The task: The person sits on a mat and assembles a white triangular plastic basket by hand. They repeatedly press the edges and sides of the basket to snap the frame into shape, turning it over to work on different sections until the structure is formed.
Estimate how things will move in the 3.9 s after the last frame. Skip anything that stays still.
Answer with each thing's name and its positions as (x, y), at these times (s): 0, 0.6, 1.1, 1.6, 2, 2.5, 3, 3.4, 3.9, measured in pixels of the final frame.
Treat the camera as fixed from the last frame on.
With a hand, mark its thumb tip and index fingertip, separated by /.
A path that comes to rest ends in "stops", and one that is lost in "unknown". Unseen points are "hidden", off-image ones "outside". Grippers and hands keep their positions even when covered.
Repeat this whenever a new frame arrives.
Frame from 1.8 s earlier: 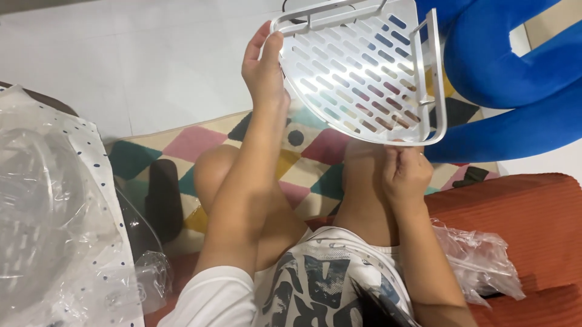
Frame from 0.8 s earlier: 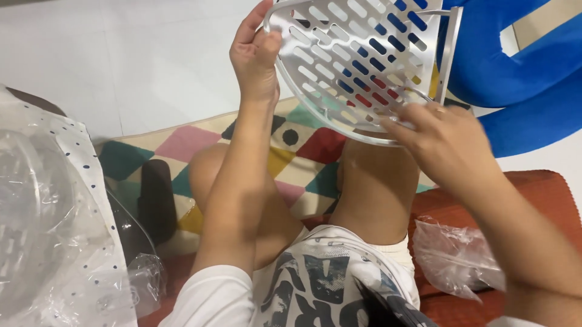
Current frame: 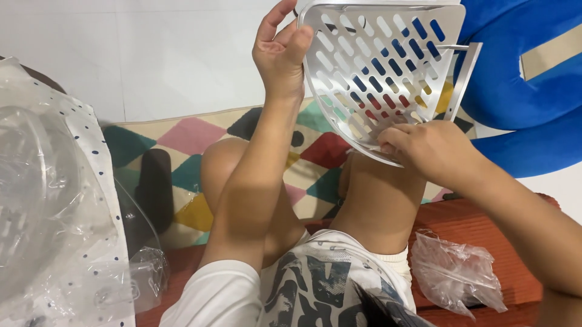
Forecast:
white triangular slotted basket: (382, 74) (374, 74) (384, 69) (377, 70) (374, 70) (372, 73) (371, 73) (391, 87) (383, 77)
left hand: (307, 31)/(290, 3) (307, 35)/(288, 10) (308, 41)/(292, 12) (301, 37)/(281, 13) (303, 38)/(282, 14) (304, 34)/(287, 17) (308, 33)/(291, 22) (325, 39)/(309, 23) (317, 44)/(304, 32)
right hand: (393, 151)/(390, 143) (396, 146)/(393, 141) (404, 139)/(402, 122) (394, 143)/(386, 138) (391, 147)/(381, 142) (388, 144)/(387, 140) (382, 140)/(386, 142) (374, 41)/(371, 55) (429, 162)/(429, 150)

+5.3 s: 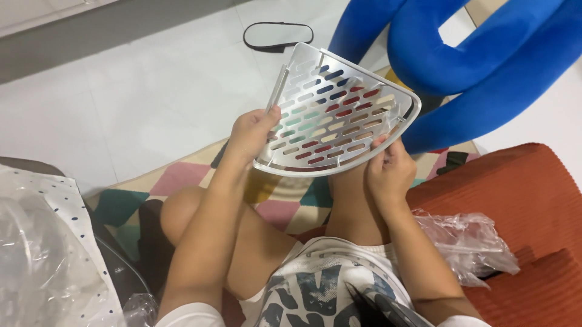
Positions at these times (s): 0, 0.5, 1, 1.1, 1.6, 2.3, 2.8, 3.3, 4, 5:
white triangular slotted basket: (335, 114) (331, 125) (318, 109) (317, 103) (330, 98) (336, 101) (344, 113) (346, 116) (357, 106) (341, 88)
left hand: (276, 109)/(281, 123) (280, 110)/(288, 124) (260, 100)/(267, 114) (260, 100)/(266, 114) (273, 107)/(276, 113) (274, 113)/(276, 118) (282, 116)/(287, 125) (287, 116)/(289, 124) (294, 121)/(290, 119) (269, 106)/(274, 116)
right hand: (377, 144)/(379, 141) (385, 164)/(385, 164) (398, 161)/(405, 165) (376, 154)/(390, 157) (368, 125)/(379, 116) (359, 153)/(360, 154) (356, 200)/(356, 198) (422, 182)/(416, 182) (369, 153)/(378, 143) (385, 206)/(382, 205)

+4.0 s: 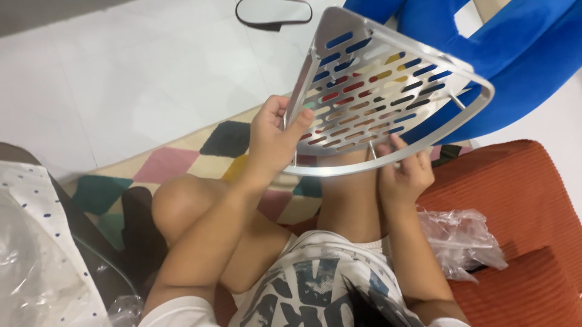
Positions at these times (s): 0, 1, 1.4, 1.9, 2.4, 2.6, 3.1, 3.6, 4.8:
white triangular slotted basket: (377, 95) (361, 75) (333, 41) (360, 52) (354, 52) (349, 54) (347, 44) stops
left hand: (309, 111)/(303, 108) (280, 92)/(283, 104) (262, 79)/(262, 86) (300, 96)/(283, 94) (294, 82)/(285, 92) (287, 79)/(285, 89) (282, 70)/(287, 86) (285, 71)/(287, 83) (286, 71)/(287, 88)
right hand: (385, 147)/(395, 137) (398, 204)/(394, 202) (416, 169)/(424, 172) (350, 102)/(362, 102) (282, 193)/(287, 191) (340, 155)/(348, 154) (341, 113)/(345, 103) (338, 108)/(346, 105) (352, 101)/(357, 97)

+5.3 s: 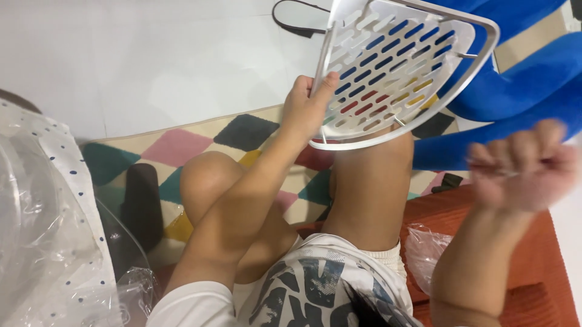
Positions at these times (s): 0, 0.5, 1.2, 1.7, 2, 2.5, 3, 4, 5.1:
white triangular slotted basket: (397, 68) (392, 78) (393, 80) (403, 82) (405, 79) (373, 121) (382, 97) (371, 84) (372, 80)
left hand: (334, 74)/(325, 91) (331, 79)/(325, 94) (333, 81)/(327, 94) (340, 83)/(332, 94) (343, 82)/(333, 93) (333, 83)/(321, 101) (317, 80)/(320, 32) (319, 54)/(308, 25) (327, 48)/(311, 18)
right hand: (534, 140)/(523, 164) (412, 173)/(409, 171) (446, 149)/(448, 149) (506, 106)/(508, 112) (512, 112)/(516, 104) (473, 112)/(473, 95) (418, 138)/(410, 132) (356, 156)/(356, 155) (357, 163)/(355, 147)

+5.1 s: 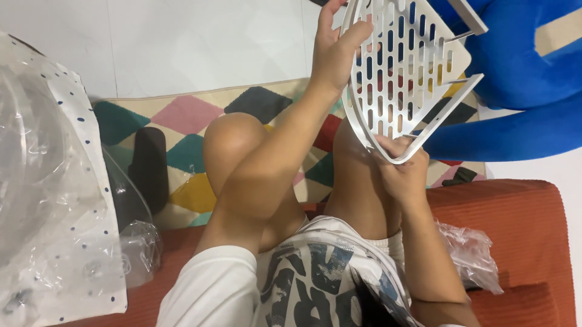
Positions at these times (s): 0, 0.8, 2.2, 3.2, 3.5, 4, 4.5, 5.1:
white triangular slotted basket: (405, 65) (408, 66) (368, 46) (371, 45) (377, 48) (352, 26) (370, 50) (378, 59)
left hand: (364, 29)/outside (363, 29)/outside outside (317, 1)/outside (322, 3)/outside (301, 6)/outside (319, 12)/outside (332, 20)/outside
right hand: (377, 150)/(377, 133) (398, 150)/(391, 156) (409, 125)/(404, 115) (379, 117)/(382, 107) (381, 121)/(380, 120) (379, 177)/(378, 179) (399, 125)/(404, 109) (388, 136)/(388, 139)

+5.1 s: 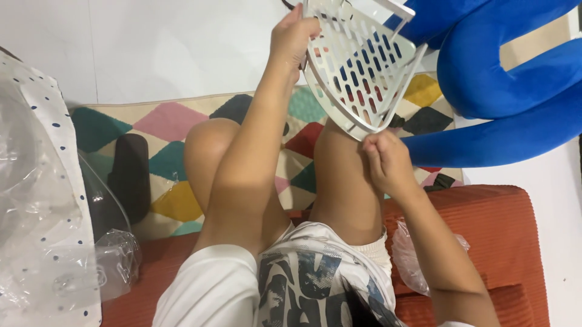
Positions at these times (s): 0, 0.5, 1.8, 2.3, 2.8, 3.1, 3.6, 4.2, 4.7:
white triangular slotted basket: (359, 68) (371, 68) (344, 90) (361, 81) (375, 88) (379, 93) (375, 90) (390, 81) (394, 84)
left hand: (315, 29)/(313, 3) (318, 48)/(326, 11) (301, 56)/(306, 31) (311, 57)/(309, 18) (328, 85)/(329, 39) (332, 89)/(332, 48) (340, 82)/(332, 48) (371, 86)/(353, 41) (368, 86)/(361, 51)
right hand: (370, 143)/(370, 145) (389, 139)/(397, 144) (429, 159)/(433, 142) (373, 155)/(380, 151) (379, 155)/(388, 156) (399, 158)/(400, 158) (428, 164)/(426, 157) (405, 156)/(403, 145) (403, 116)/(414, 112)

